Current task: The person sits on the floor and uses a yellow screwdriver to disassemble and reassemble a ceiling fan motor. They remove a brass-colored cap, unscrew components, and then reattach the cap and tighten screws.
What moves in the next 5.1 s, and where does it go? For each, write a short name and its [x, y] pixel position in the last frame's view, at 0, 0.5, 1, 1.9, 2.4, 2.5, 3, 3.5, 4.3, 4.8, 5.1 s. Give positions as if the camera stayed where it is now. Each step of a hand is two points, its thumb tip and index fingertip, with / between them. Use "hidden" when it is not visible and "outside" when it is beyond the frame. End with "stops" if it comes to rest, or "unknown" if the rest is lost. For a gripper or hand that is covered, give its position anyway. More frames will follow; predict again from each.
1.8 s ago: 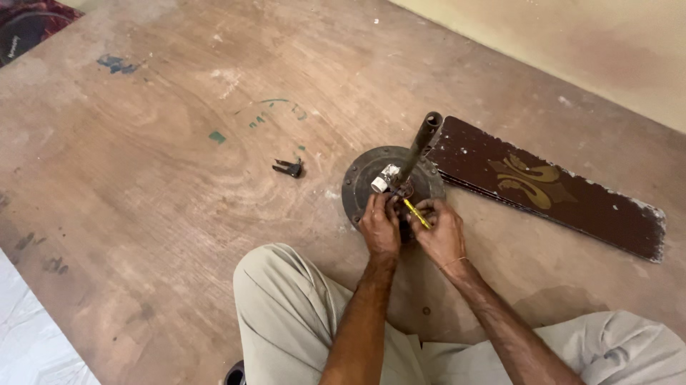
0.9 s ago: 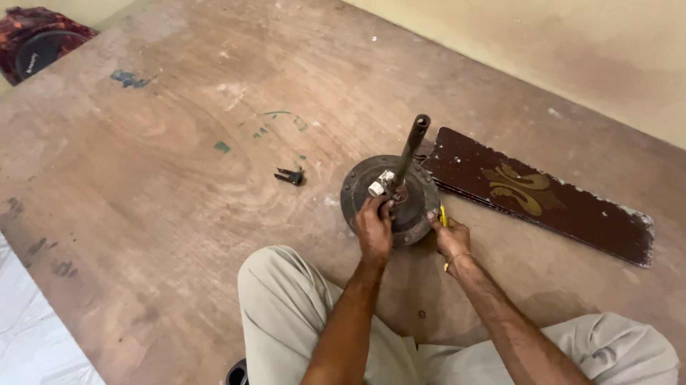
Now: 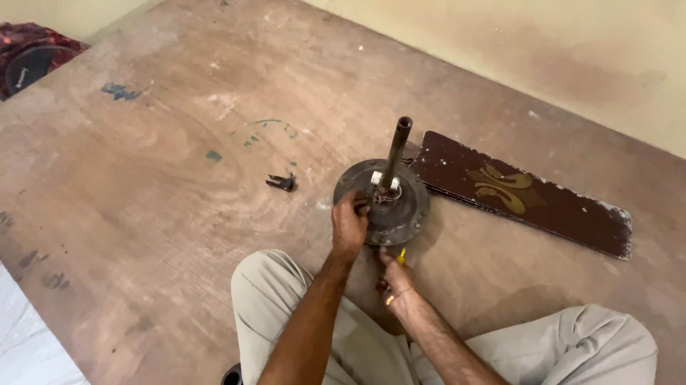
yellow screwdriver: [402, 256] [434, 226] [434, 223] [431, 214] [430, 209] [431, 210] [429, 211] [427, 211] [435, 190] [436, 196] [432, 199]
left hand: [363, 206]/[360, 189] [418, 248]/[413, 225] [414, 229]/[415, 209] [420, 222]/[420, 209] [421, 225]/[419, 214] [418, 230]/[416, 215] [401, 228]/[369, 196] [402, 196]/[361, 178] stops
right hand: [387, 249]/[383, 256] [439, 237]/[433, 227] [436, 225]/[436, 217] [437, 209]/[433, 203] [439, 210]/[430, 206] [436, 211]/[430, 208] [442, 207]/[443, 207] [436, 212]/[432, 203] [430, 197]/[429, 189] [435, 202]/[436, 186] [437, 203]/[429, 185]

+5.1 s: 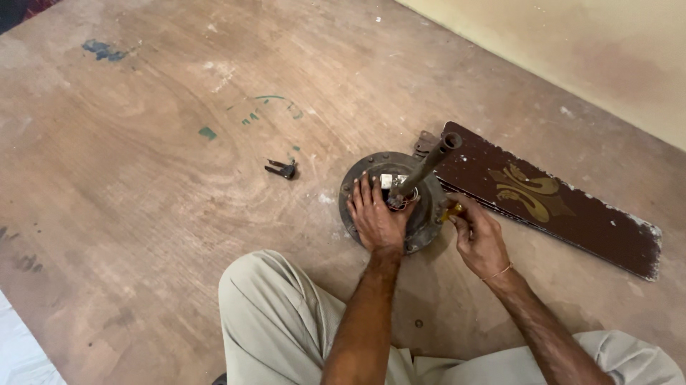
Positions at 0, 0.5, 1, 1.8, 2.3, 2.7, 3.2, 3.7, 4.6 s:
yellow screwdriver: [451, 212] [464, 210] [481, 196] [454, 196] stops
right hand: [456, 217]/[450, 196] [463, 212]/[475, 187] [485, 186]/[486, 188] [458, 204]/[451, 188] [463, 191]/[463, 178] [455, 195]/[457, 178] [456, 195]/[457, 180] [457, 197]/[460, 183] [465, 194]/[462, 176]

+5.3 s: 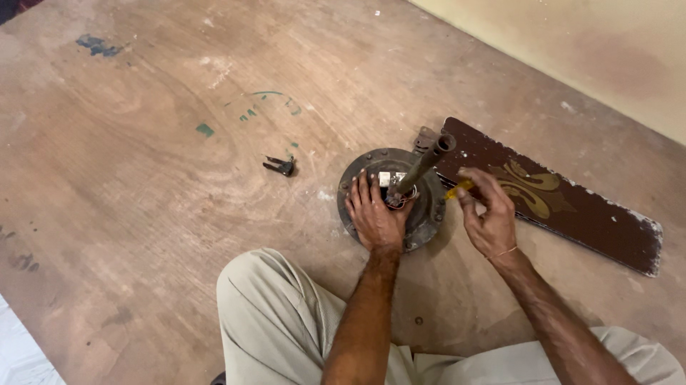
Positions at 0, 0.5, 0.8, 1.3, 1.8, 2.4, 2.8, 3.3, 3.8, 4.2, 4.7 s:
right hand: [461, 192]/[460, 174] [461, 178]/[464, 177] [442, 204]/[448, 198] [444, 205]/[446, 196] [449, 207]/[449, 198] [449, 211]/[439, 195] [448, 204]/[437, 192] stops

